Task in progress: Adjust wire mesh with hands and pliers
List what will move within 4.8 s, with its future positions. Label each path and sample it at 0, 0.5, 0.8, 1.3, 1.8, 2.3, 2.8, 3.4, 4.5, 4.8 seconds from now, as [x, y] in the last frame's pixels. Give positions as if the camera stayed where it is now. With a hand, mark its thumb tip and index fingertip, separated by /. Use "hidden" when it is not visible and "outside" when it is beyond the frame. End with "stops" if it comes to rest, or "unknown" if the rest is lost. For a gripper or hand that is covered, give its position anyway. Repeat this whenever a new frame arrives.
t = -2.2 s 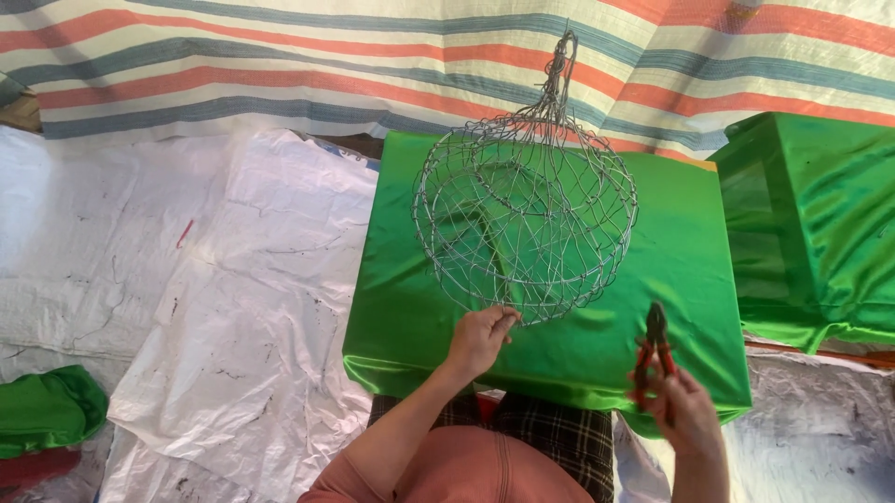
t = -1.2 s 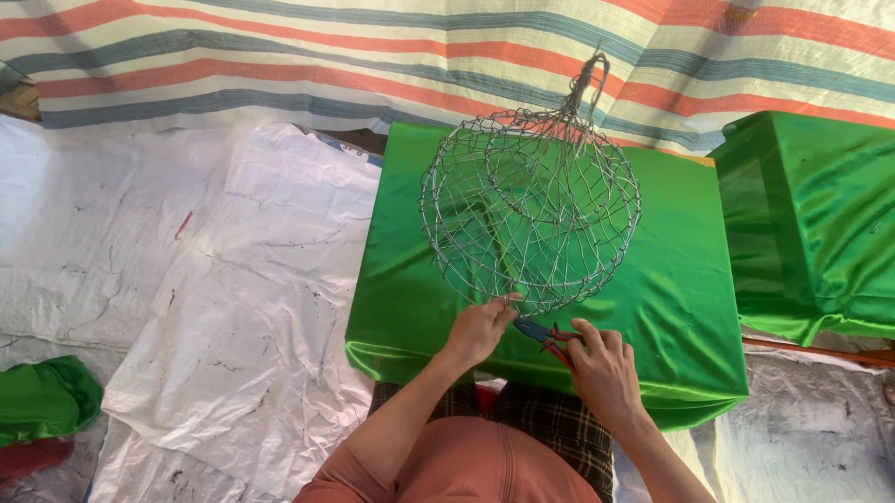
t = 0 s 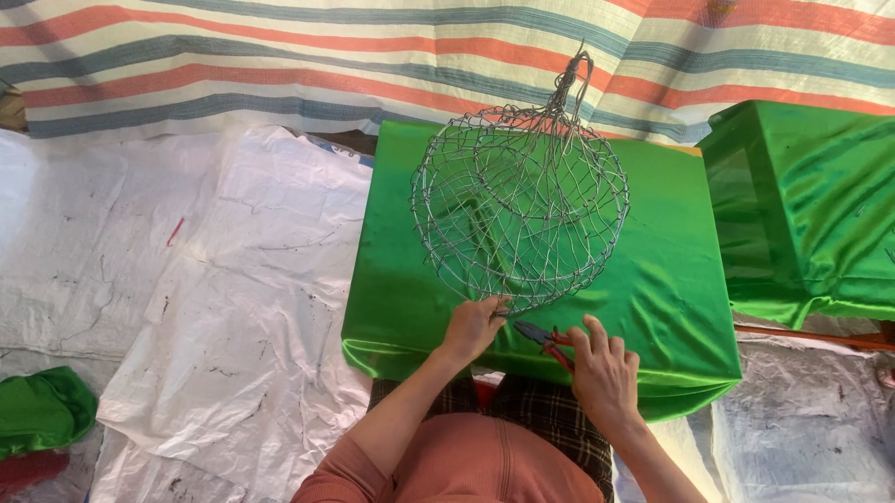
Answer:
wire mesh basket: [520, 204] [515, 201] [514, 199] [512, 199] [512, 199] [502, 193] [505, 192] [507, 226] [505, 242] [501, 226]
red and black pliers: [547, 341] [625, 314] [616, 304] [599, 317] stops
left hand: [506, 323]/[512, 301] [486, 322]/[490, 299] [489, 346]/[494, 330] [528, 353]/[514, 305] [523, 336]/[515, 302] [500, 343]/[481, 298] [516, 347]/[495, 298] [474, 363]/[476, 341] [495, 360]/[493, 328] [501, 345]/[488, 308]
right hand: [582, 361]/[574, 334] [618, 337]/[646, 314] [613, 322]/[639, 301] [547, 305]/[544, 300] [540, 304]/[545, 292] [508, 308]/[524, 307] [513, 305]/[520, 307] [552, 327]/[559, 313] [523, 344]/[531, 336] [505, 329]/[532, 321]

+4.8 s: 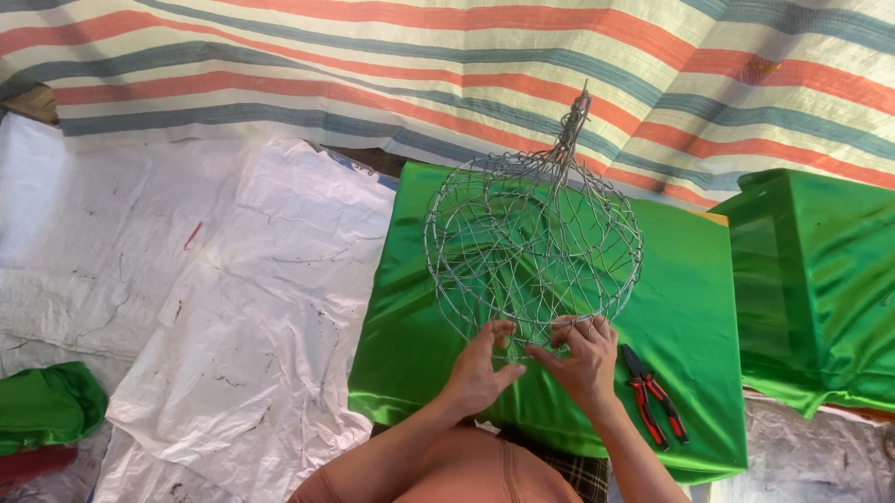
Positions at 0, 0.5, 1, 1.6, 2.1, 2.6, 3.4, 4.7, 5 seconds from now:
wire mesh basket: [534, 246] [535, 247] [528, 245] [545, 236] [545, 236] [546, 233] [576, 226] [571, 238] [573, 236]
left hand: [524, 368]/[513, 328] [517, 377]/[518, 324] [483, 358]/[486, 308] [471, 353]/[514, 302] [481, 344]/[502, 315] [480, 338]/[492, 337] [464, 310]/[444, 273] [461, 294]/[471, 292] [470, 295]/[465, 268]
right hand: [527, 350]/[556, 344] [534, 356]/[558, 351] [521, 345]/[551, 352] [547, 336]/[572, 341] [552, 337]/[577, 341] [557, 333]/[580, 335] [612, 320]/[628, 320] [600, 340]/[620, 334] [604, 341]/[621, 342]

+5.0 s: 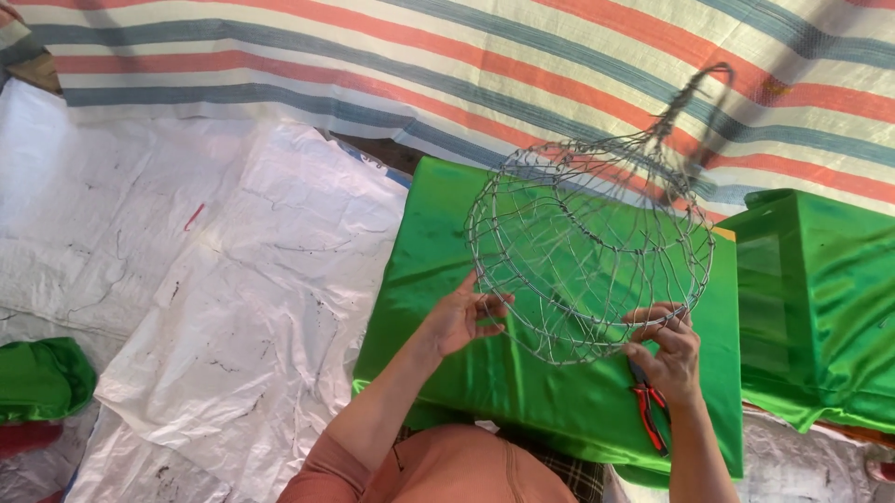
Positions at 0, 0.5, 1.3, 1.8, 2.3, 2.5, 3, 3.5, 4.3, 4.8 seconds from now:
wire mesh basket: [592, 242] [569, 249] [573, 238] [579, 231] stops
left hand: [483, 295]/[477, 267] [474, 314]/[466, 283] [502, 281]/[500, 252] [547, 320]/[555, 302] [555, 295]/[564, 287] [562, 293]/[564, 288] [565, 296]/[553, 295] [537, 310]/[558, 283] [557, 300]/[565, 252] [518, 278]/[530, 260]
right hand: [618, 347]/[633, 350] [608, 331]/[612, 325] [643, 314]/[649, 306] [598, 326]/[605, 322] [557, 316]/[582, 312] [555, 308]/[579, 312] [565, 308]/[576, 312] [600, 307]/[598, 304] [583, 294]/[583, 300] [584, 296]/[583, 300]

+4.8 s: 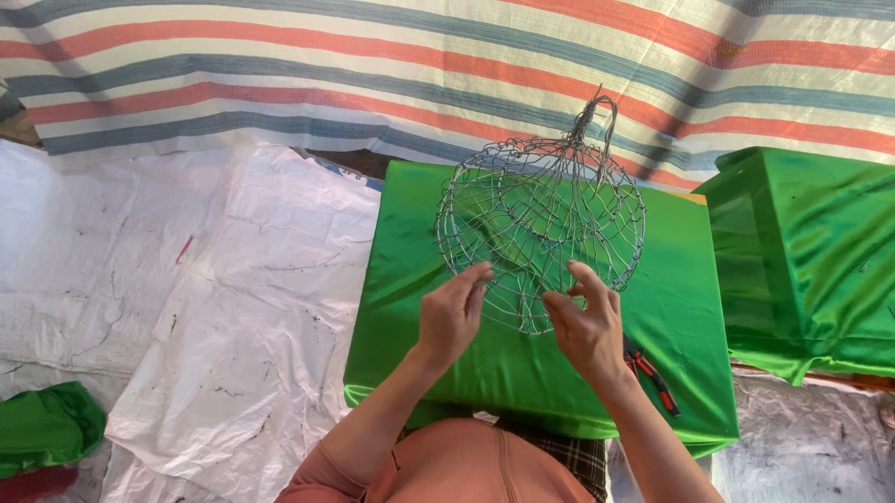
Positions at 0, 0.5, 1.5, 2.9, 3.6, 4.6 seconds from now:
wire mesh basket: [541, 228] [541, 224] [542, 230] [529, 231] [535, 237] [502, 213]
left hand: [482, 286]/[491, 267] [504, 298]/[512, 287] [443, 243]/[429, 223] [479, 190]/[448, 145] [587, 153]/[577, 125] [448, 225]/[405, 177]
right hand: [549, 296]/[550, 300] [598, 295]/[598, 292] [599, 313]/[619, 293] [535, 341]/[551, 306] [620, 310]/[630, 291] [578, 300]/[584, 297]

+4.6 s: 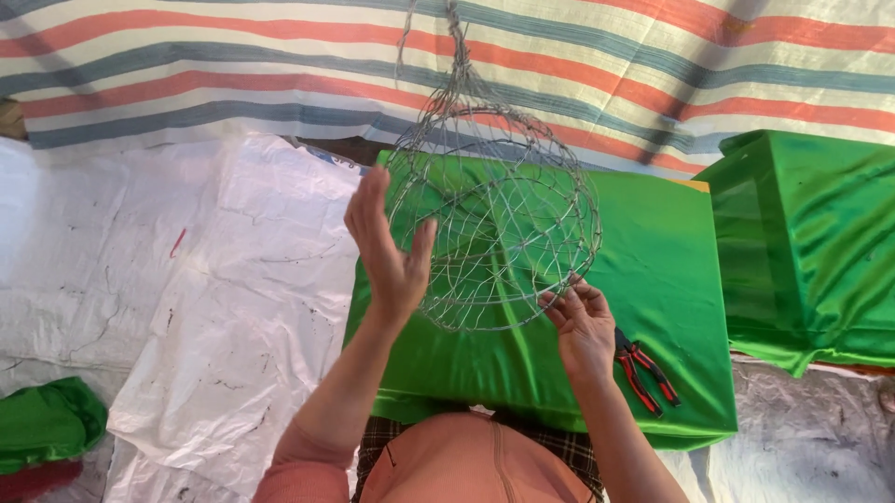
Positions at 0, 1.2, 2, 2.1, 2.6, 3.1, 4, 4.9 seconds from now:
wire mesh basket: [492, 203] [490, 198] [494, 198] [495, 198] [493, 196] [490, 193] [466, 194] [459, 205]
left hand: [428, 221]/[382, 172] [526, 287]/[550, 264] [535, 300]/[555, 273] [537, 304]/[556, 276] [537, 294]/[550, 266] [529, 290]/[530, 237] [484, 291]/[446, 226] [466, 325]/[437, 271]
right hand: [571, 292]/[577, 288] [525, 312]/[560, 292] [523, 317]/[540, 314] [522, 318]/[537, 315] [527, 316]/[541, 309] [523, 306]/[528, 305] [514, 320]/[521, 308] [483, 324]/[501, 312]

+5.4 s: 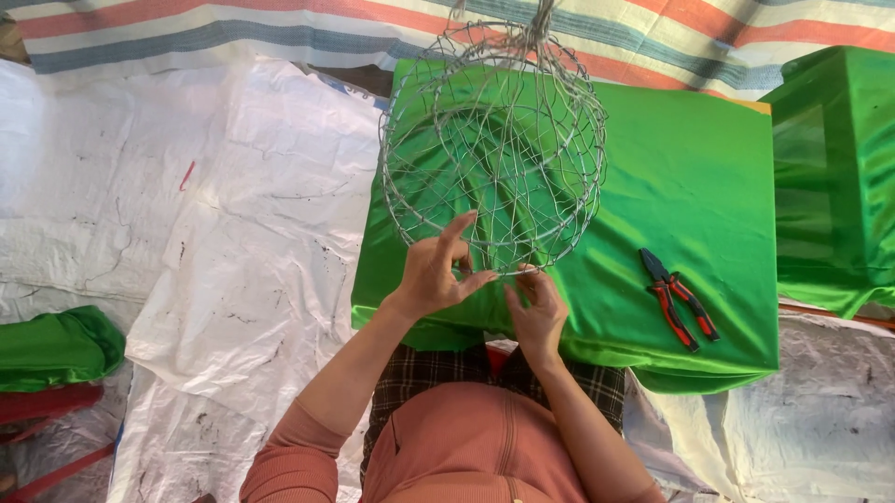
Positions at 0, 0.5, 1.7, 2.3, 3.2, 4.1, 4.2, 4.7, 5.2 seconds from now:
wire mesh basket: [494, 149] [494, 136] [485, 145] [481, 141] [482, 139] [487, 144] [487, 142] [489, 137] [491, 111]
left hand: [494, 273]/[471, 209] [488, 243]/[464, 173] [508, 247]/[503, 237] [519, 239]/[502, 238] [526, 242]/[497, 242] [514, 239]/[493, 241] [515, 239]/[494, 242] [514, 234]/[489, 238] [522, 148]/[493, 166]
right hand: [507, 287]/[521, 272] [532, 271]/[553, 254] [515, 247]/[545, 223] [521, 245]/[535, 221] [526, 251]/[559, 221] [556, 242]/[584, 211] [545, 246]/[575, 206] [545, 245]/[556, 206] [525, 233]/[565, 198]

